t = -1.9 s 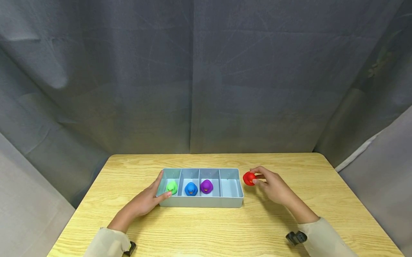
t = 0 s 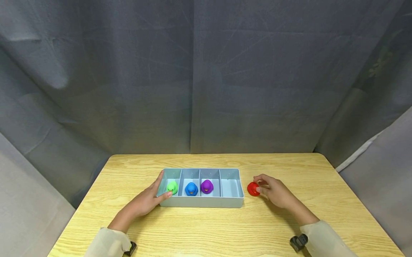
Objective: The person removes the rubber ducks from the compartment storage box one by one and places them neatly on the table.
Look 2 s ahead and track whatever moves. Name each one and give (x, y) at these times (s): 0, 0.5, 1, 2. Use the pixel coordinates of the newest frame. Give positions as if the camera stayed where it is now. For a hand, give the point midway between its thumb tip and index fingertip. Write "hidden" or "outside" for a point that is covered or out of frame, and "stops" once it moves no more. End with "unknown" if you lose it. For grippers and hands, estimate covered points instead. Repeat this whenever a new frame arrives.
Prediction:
right hand: (259, 183) (254, 179) (244, 176) (219, 182)

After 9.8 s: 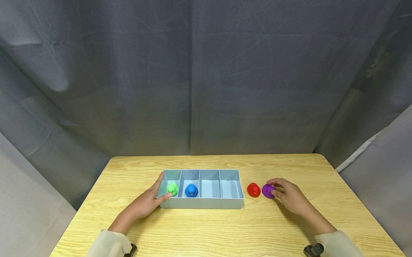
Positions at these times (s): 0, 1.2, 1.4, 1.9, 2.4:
right hand: (273, 185) (254, 177) (251, 177) (239, 179) (228, 181)

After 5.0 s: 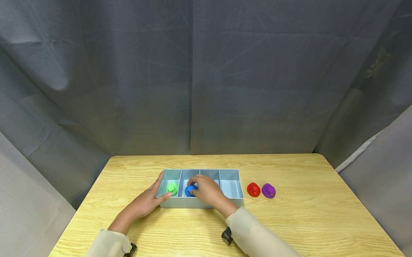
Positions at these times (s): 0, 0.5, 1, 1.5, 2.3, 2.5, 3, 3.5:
blue rubber duck: (191, 191) (189, 190) (190, 186) (191, 181) (206, 179) (211, 178) (223, 178) (234, 180)
right hand: (195, 187) (195, 185) (196, 181) (198, 178) (210, 176) (214, 175) (227, 174) (238, 176)

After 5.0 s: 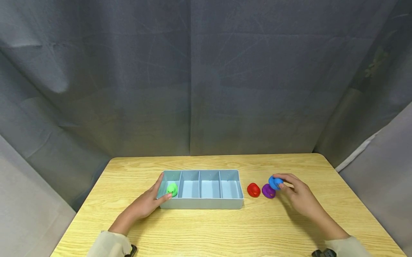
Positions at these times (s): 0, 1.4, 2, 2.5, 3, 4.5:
blue rubber duck: (276, 183) (283, 190) stops
right hand: (279, 178) (287, 187) (287, 182) (283, 179) (269, 178) (234, 181)

